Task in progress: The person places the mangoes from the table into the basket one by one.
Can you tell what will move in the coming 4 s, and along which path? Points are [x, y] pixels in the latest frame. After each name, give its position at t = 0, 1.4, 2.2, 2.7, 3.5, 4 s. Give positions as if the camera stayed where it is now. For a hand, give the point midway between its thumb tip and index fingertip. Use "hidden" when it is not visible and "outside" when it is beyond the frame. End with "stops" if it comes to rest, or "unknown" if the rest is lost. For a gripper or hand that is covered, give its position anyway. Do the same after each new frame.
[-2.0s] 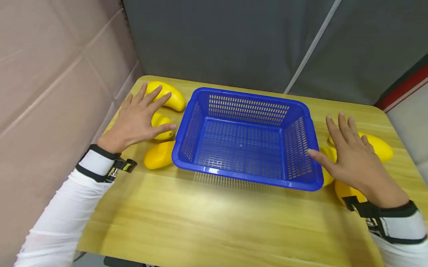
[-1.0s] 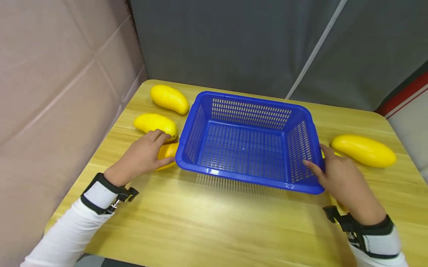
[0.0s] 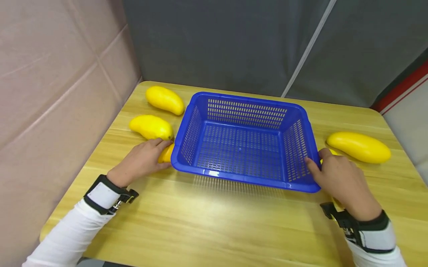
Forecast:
small orange-yellow mango: [164, 155] [165, 154] [158, 146] [156, 129] [183, 110] [208, 105]
left hand: [170, 154] [169, 156] [156, 147] [154, 129] [183, 110] [209, 108]

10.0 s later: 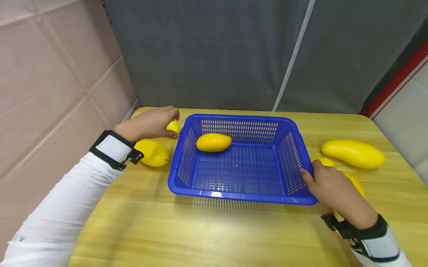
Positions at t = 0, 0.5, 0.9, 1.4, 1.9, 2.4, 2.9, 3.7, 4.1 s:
large yellow mango: [150, 153] [150, 153] [153, 152] [153, 154] [155, 153] [155, 153] [150, 144] [155, 124] [171, 117]
left hand: [176, 129] [156, 138] [151, 149] [151, 152] [152, 152] [153, 154] [147, 146] [151, 126] [167, 119]

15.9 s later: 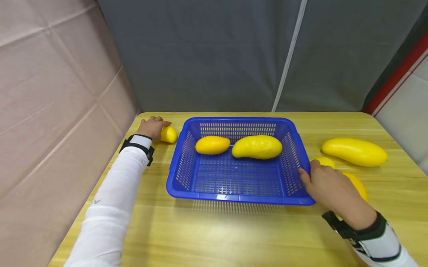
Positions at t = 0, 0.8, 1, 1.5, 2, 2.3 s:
curved yellow mango: [164, 133] [163, 136] [161, 136] [155, 130] [156, 115] [165, 110]
left hand: [163, 130] [162, 135] [160, 137] [154, 132] [155, 116] [164, 111]

